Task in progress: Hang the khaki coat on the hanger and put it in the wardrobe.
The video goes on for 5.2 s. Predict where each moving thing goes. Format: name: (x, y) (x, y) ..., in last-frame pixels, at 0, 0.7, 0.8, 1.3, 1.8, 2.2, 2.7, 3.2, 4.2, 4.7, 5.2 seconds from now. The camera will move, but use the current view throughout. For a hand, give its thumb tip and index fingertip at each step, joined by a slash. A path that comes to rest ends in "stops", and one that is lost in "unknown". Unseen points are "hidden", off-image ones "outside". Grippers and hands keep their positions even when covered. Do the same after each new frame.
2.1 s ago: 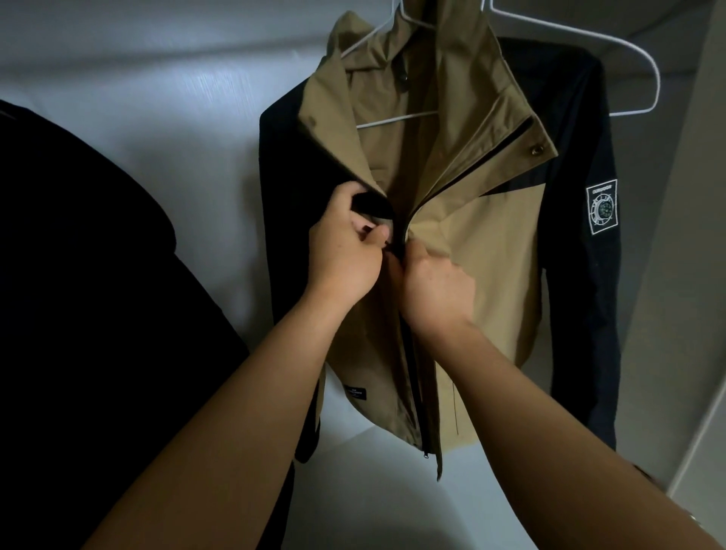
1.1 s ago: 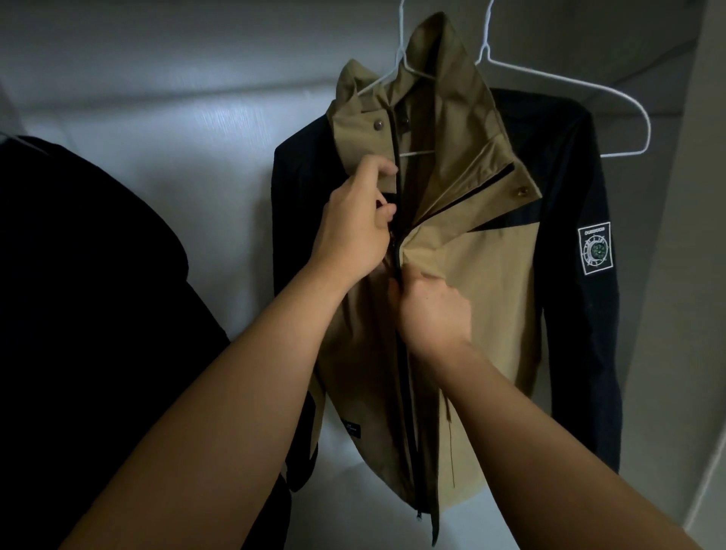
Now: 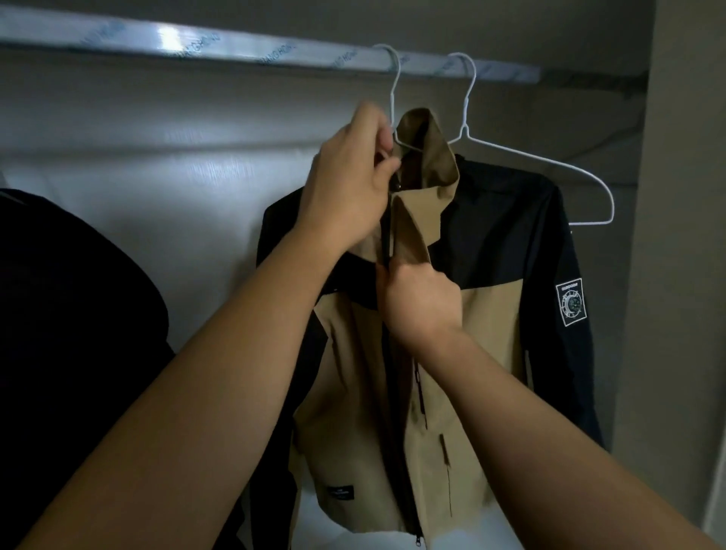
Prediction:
khaki and black jacket: (431, 340) (418, 339) (417, 338) (414, 337) (416, 333) (408, 336) (407, 336) (412, 339) (407, 337) (429, 320) (424, 343)
left hand: (393, 157)/(385, 139) (383, 213)/(375, 178) (380, 212)/(369, 187) (357, 228)/(363, 208) (348, 221)/(358, 206) (362, 202)/(363, 203) (363, 204)/(361, 197) (366, 204)/(363, 209) (367, 244)/(330, 203) (400, 411)/(391, 408) (408, 464)/(395, 460)
right hand: (382, 277)/(392, 293) (416, 218)/(434, 215) (406, 209)/(414, 206) (383, 208)/(379, 201) (368, 228)/(367, 221) (380, 225)/(374, 216) (374, 197)/(379, 169) (375, 202)/(372, 195) (409, 234)/(416, 212) (423, 425)/(423, 423) (414, 524)/(417, 526)

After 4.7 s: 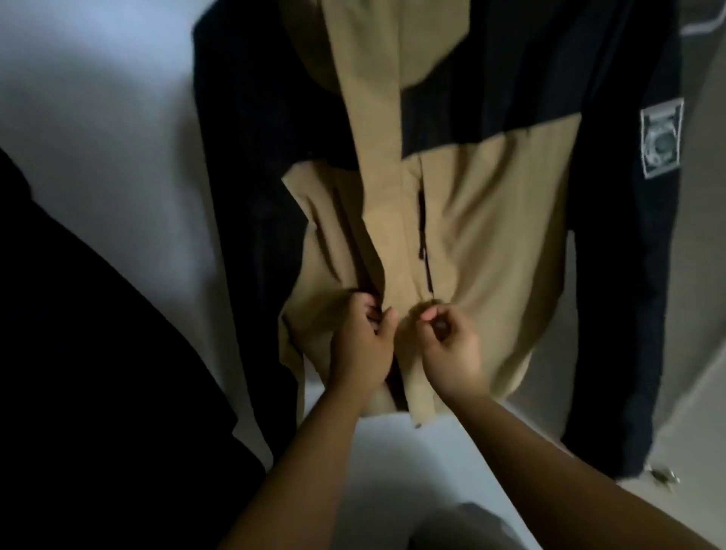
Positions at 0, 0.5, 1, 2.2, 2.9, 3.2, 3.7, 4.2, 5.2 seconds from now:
khaki and black jacket: (431, 198) (418, 236) (404, 251) (405, 254) (403, 253) (398, 252) (396, 255) (393, 255) (476, 215)
left hand: (397, 309)/(385, 307) (404, 362)/(389, 359) (400, 376)/(389, 389) (424, 391)/(416, 394) (432, 411)/(418, 414) (421, 405)/(412, 406) (416, 418)/(407, 414) (406, 407)/(399, 409) (361, 12)/(305, 15)
right hand: (422, 322)/(422, 320) (409, 412)/(412, 413) (408, 423)/(403, 410) (430, 431)/(424, 432) (432, 427)/(415, 431) (423, 427)/(410, 436) (418, 435)/(409, 442) (422, 433)/(415, 473) (545, 3)/outside

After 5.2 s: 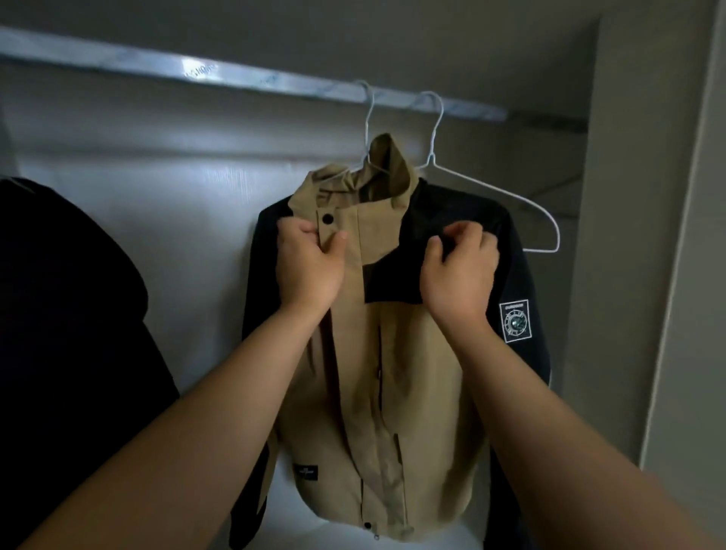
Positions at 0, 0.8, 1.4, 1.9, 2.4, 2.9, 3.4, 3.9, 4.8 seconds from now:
khaki and black jacket: (386, 346) (400, 332) (399, 335) (388, 331) (372, 324) (378, 320) (381, 323) (382, 318) (331, 304)
left hand: (342, 231)/(314, 229) (429, 144)/(417, 167) (404, 137)/(395, 160) (408, 140)/(398, 158) (331, 165)/(315, 160) (299, 172)/(300, 179) (280, 146)/(293, 173) (282, 230)/(265, 212) (219, 186)/(214, 215)
right hand: (437, 238)/(447, 231) (500, 230)/(493, 213) (530, 232)/(525, 251) (464, 219)/(464, 212) (401, 133)/(402, 174) (420, 159)/(418, 164) (372, 151)/(383, 132) (298, 192)/(307, 186) (314, 143)/(305, 152)

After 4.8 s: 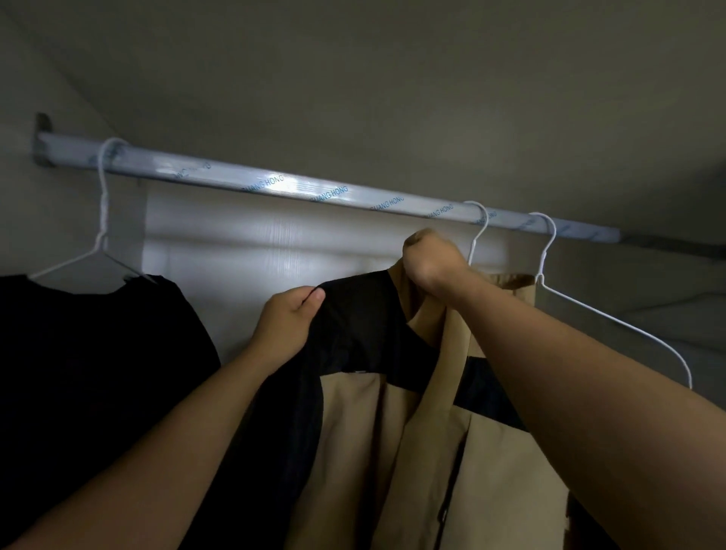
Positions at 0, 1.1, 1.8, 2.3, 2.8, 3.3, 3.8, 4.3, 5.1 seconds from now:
khaki and black jacket: (425, 442) (445, 449) (472, 458) (464, 467) (468, 467) (456, 458) (454, 453) (463, 475) (456, 464)
left hand: (317, 290)/(307, 319) (338, 312)/(332, 332) (398, 287)/(396, 313) (388, 285)/(385, 313) (402, 255)/(400, 292) (390, 275)/(392, 282) (389, 259)/(395, 263) (336, 320)/(343, 323) (343, 314)/(346, 324)
right hand: (420, 257)/(412, 266) (418, 260)/(409, 274) (563, 269)/(566, 276) (563, 284)/(565, 316) (553, 257)/(563, 312) (553, 283)/(549, 295) (555, 275)/(534, 255) (635, 351)/(615, 342) (562, 308)/(570, 341)

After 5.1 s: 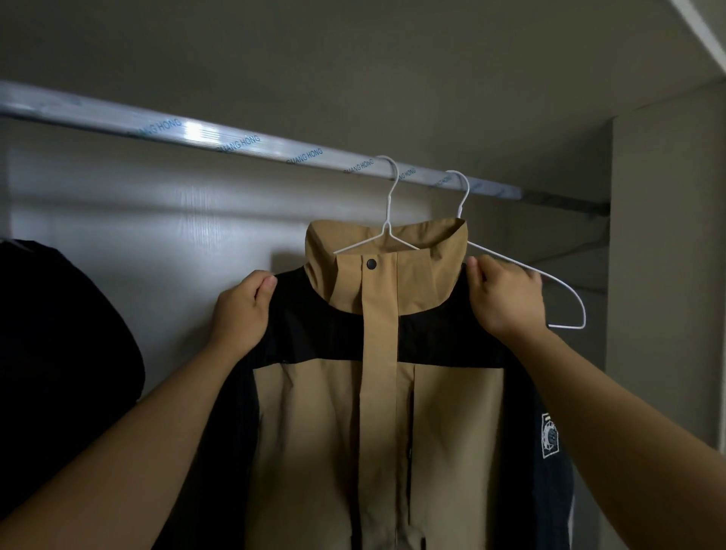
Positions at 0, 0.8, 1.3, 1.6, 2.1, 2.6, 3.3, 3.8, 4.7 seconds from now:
khaki and black jacket: (386, 406) (378, 408) (373, 409) (380, 409) (385, 416) (384, 416) (393, 411) (368, 408) (368, 410)
left hand: (270, 278)/(275, 289) (295, 263)/(292, 282) (295, 263)/(297, 280) (303, 276)/(307, 280) (300, 264)/(290, 272) (266, 270)/(251, 285) (257, 319)/(263, 312) (246, 303)/(250, 286) (302, 247)/(309, 266)
right hand: (473, 258)/(480, 286) (457, 272)/(456, 284) (452, 274)/(450, 284) (448, 275)/(448, 282) (457, 264)/(471, 276) (505, 263)/(514, 284) (522, 266)/(515, 289) (509, 273)/(512, 301) (455, 263)/(463, 285)

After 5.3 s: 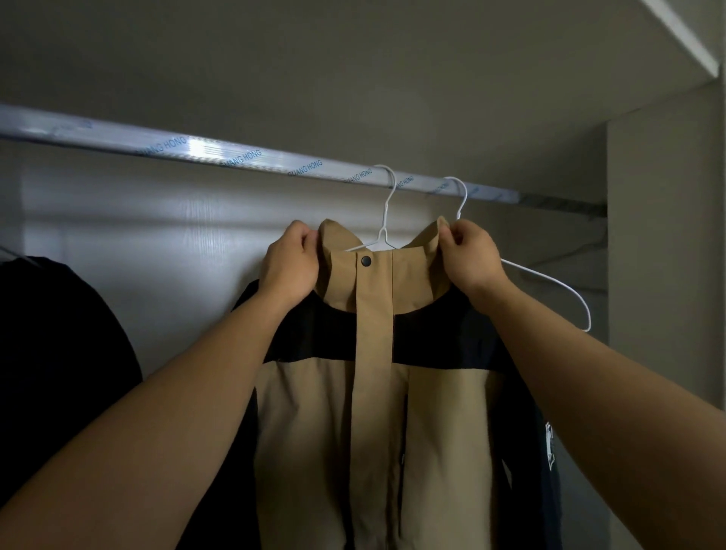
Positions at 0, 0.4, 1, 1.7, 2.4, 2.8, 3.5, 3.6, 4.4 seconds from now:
khaki and black jacket: (380, 406) (380, 410) (382, 413) (375, 408) (381, 427) (304, 450) (264, 406) stops
white wire hanger: (382, 237) (382, 237) (382, 237) (382, 237) (370, 235) (256, 224) (249, 234) (249, 234) hidden
white wire hanger: (458, 227) (458, 227) (458, 227) (458, 227) (458, 227) (458, 227) (447, 242) (446, 241) outside
left hand: (310, 230)/(315, 244) (307, 233)/(309, 245) (346, 232)/(332, 232) (288, 231)/(295, 225) (366, 213)/(361, 239) (249, 210)/(254, 240) (467, 268)/(466, 273) (466, 266)/(472, 277) outside
right hand: (441, 223)/(439, 248) (445, 228)/(440, 244) (462, 236)/(459, 271) (464, 224)/(456, 242) (471, 290)/(449, 291) (353, 304)/(349, 326) (520, 278)/(526, 286) (523, 278)/(526, 287) outside

